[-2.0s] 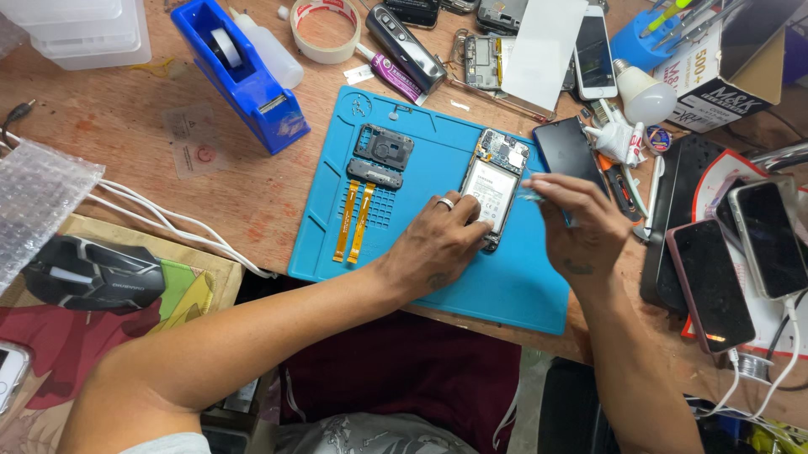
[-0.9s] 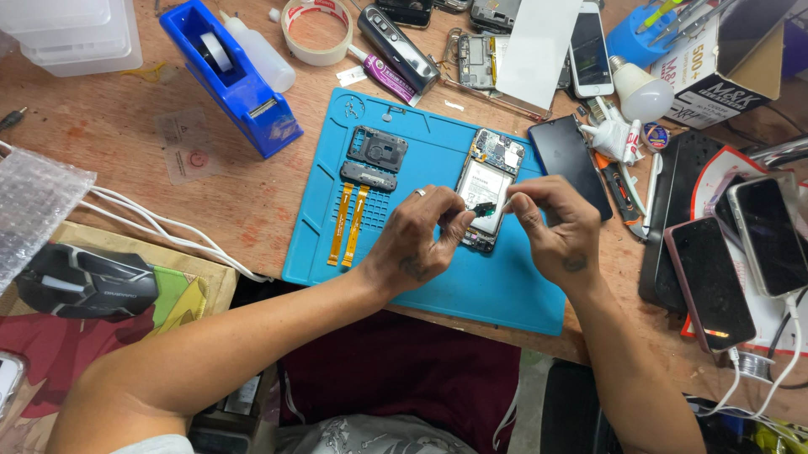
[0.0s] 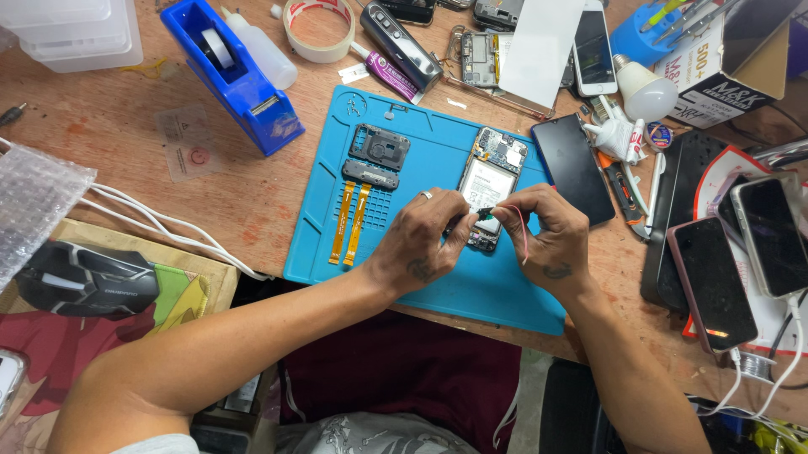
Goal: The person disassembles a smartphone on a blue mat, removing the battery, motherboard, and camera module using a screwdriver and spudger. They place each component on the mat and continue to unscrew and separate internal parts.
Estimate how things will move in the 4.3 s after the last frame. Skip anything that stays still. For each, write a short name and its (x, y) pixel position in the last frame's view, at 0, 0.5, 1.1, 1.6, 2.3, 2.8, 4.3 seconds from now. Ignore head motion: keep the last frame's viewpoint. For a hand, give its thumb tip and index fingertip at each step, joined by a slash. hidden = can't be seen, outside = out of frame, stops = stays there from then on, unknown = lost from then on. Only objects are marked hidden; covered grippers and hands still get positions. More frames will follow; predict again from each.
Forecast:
small green circuit board: (485, 213) (483, 212) hidden hidden hidden hidden (332, 146)
thin red antenna cable: (521, 227) (506, 222) (597, 198) (559, 217) hidden hidden (361, 260)
left hand: (475, 221)/(462, 222) (474, 219)/(462, 221) (453, 171)/(440, 173) (342, 117)/(355, 110) (333, 126)/(335, 124) (334, 112)/(342, 115) (380, 200)/(378, 182)
right hand: (492, 212)/(504, 212) (494, 208)/(506, 207) (516, 201)/(525, 200) (512, 207)/(521, 204) (503, 214)/(511, 213) (497, 225)/(499, 224) (472, 251)/(474, 249)

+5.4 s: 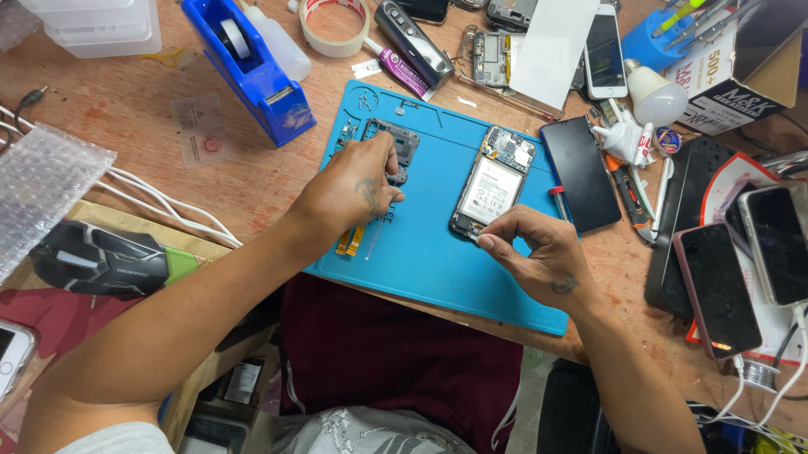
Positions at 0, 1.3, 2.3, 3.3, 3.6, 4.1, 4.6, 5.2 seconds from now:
silver pen-shaped craft knife: hidden hidden hidden (661, 195) (661, 195) (661, 195) (661, 195) (667, 173)
left hand: (401, 195)/(388, 176) (398, 189)/(391, 169) (457, 245)/(458, 207) (460, 245)/(463, 215) (483, 245)/(472, 212) (472, 446)/outside (475, 443)/outside (472, 288)/(481, 249)
right hand: (482, 244)/(484, 242) (531, 200)/(537, 199) (469, 234)/(477, 210) (651, 170)/(656, 165) (641, 176)/(642, 166) (660, 171)/(665, 162) (700, 182)/(704, 173) (658, 188)/(666, 176)

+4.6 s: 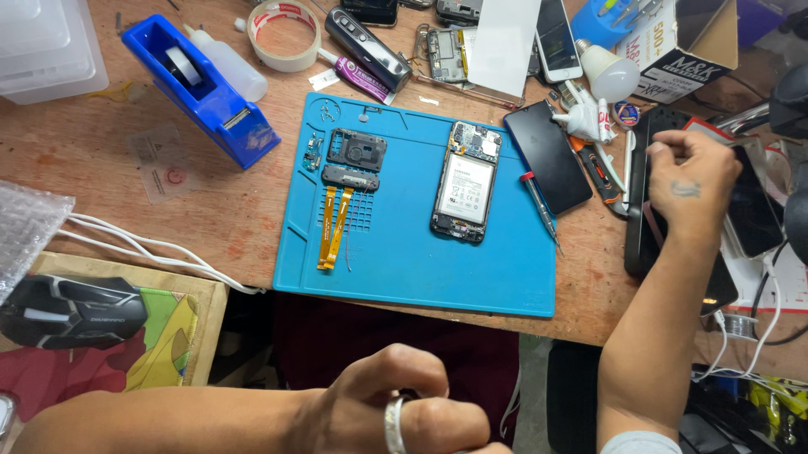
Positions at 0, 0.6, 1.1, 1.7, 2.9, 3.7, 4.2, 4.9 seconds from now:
silver pen-shaped craft knife: (629, 164) (622, 144) (613, 150) (663, 128) (516, 213) (541, 232) (520, 260) (519, 253)
left hand: (462, 441)/outside (451, 283)/(454, 243) (443, 275)/(440, 226) (440, 262)/(443, 222) (434, 252)/(442, 221) (434, 245)/(442, 221) stops
right hand: (657, 148)/(660, 139) (620, 158)/(626, 145) (619, 163)/(621, 155) (651, 130)/(660, 129) (492, 228)/(496, 212) (503, 239)/(501, 230) (499, 260)/(492, 247) (495, 256)/(490, 239)

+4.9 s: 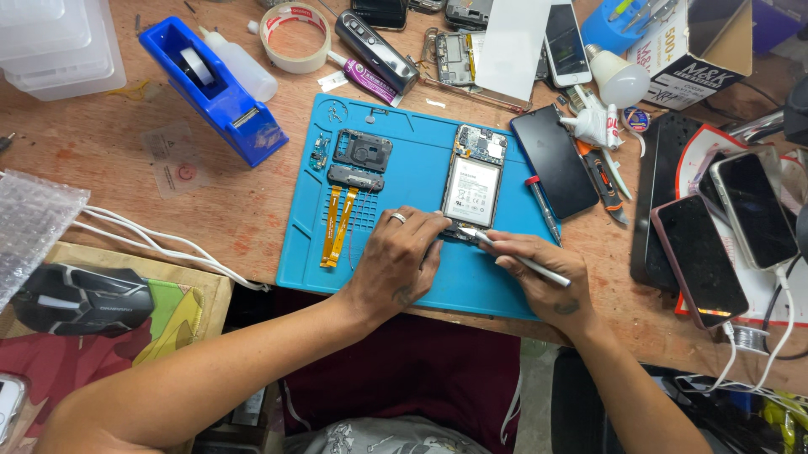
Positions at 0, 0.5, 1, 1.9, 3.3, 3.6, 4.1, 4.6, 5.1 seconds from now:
opened smartphone chassis: (472, 185) (472, 187) (474, 186) (471, 186) (471, 186) (471, 186) (473, 192) (470, 209) (472, 211)
silver pen-shaped craft knife: (520, 259) (525, 250) (527, 250) (540, 246) (581, 232) (569, 256) (605, 174) (515, 187) (515, 177)
small black speaker module: hidden (451, 228) (447, 227) hidden (310, 185) stops
left hand: (437, 244)/(447, 222) (440, 241)/(445, 223) (449, 238)/(450, 219) (310, 188)/(312, 174) (426, 229)/(432, 212) (439, 261)/(457, 236) (444, 257)/(458, 242) (445, 273)/(455, 266) (453, 275)/(449, 266)
right hand: (499, 261)/(495, 244) (509, 254)/(500, 234) (512, 256)/(503, 235) (527, 242)/(517, 227) (556, 223)/(557, 214) (550, 240)/(550, 224) (571, 182)/(579, 159) (509, 205)/(514, 172) (499, 189)/(503, 172)

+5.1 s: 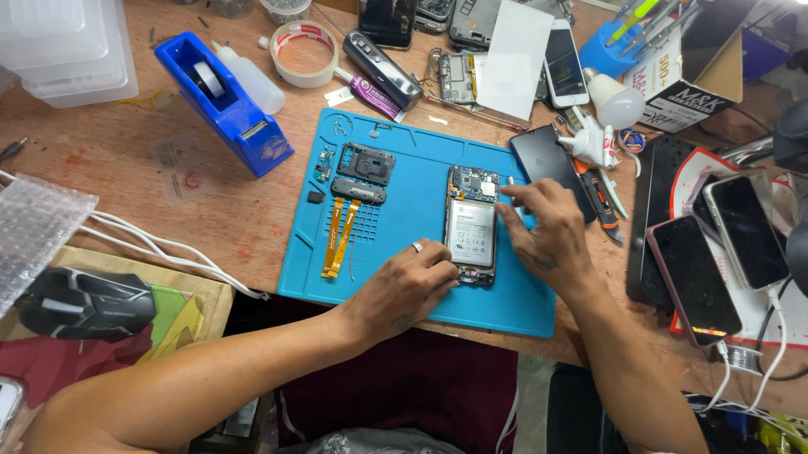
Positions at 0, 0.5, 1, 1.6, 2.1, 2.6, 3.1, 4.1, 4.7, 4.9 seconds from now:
silver phone battery: (471, 233) (454, 237) (461, 233) (472, 234) (452, 210) (400, 194) (404, 193) (308, 217) (257, 225) (259, 226)
left hand: (453, 288)/(448, 279) (440, 282)/(452, 276) (441, 281)/(447, 278) (443, 283)/(440, 282) (436, 289)/(440, 286) (432, 298)/(445, 280) (438, 294)/(445, 283) (457, 317)/(452, 272) stops
right hand: (497, 205)/(501, 189) (463, 201)/(468, 192) (469, 198)/(474, 196) (487, 229)/(485, 189) (475, 201)/(473, 171) (414, 189)/(426, 158) (404, 233)/(426, 166) (328, 256)/(323, 187) (265, 268)/(276, 201) (264, 269)/(272, 197)

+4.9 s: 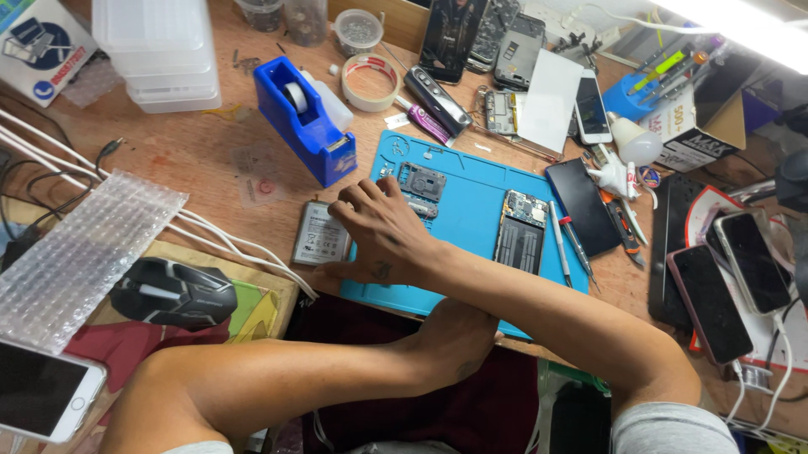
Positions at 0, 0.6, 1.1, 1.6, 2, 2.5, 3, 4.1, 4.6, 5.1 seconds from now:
thin short flex strip: hidden hidden hidden hidden hidden hidden (507, 219) (480, 227) (476, 246) (480, 201)
left hand: (493, 337)/(496, 306) (497, 314)/(503, 300) (501, 321)/(508, 312) (502, 318)/(503, 313) (501, 317)/(502, 312) (500, 316)/(505, 308) (489, 256)/(482, 235) (462, 228)/(467, 214) (476, 253)/(481, 224) (489, 297)/(498, 283)
right hand: (324, 275)/(336, 210) (536, 210)/(538, 200) (510, 217)/(513, 211) (503, 219)/(508, 209) (501, 223)/(505, 216) (506, 220)/(508, 210) (507, 221)/(514, 212) (487, 235)/(488, 224) (481, 252)/(481, 238) (494, 200)/(498, 191)

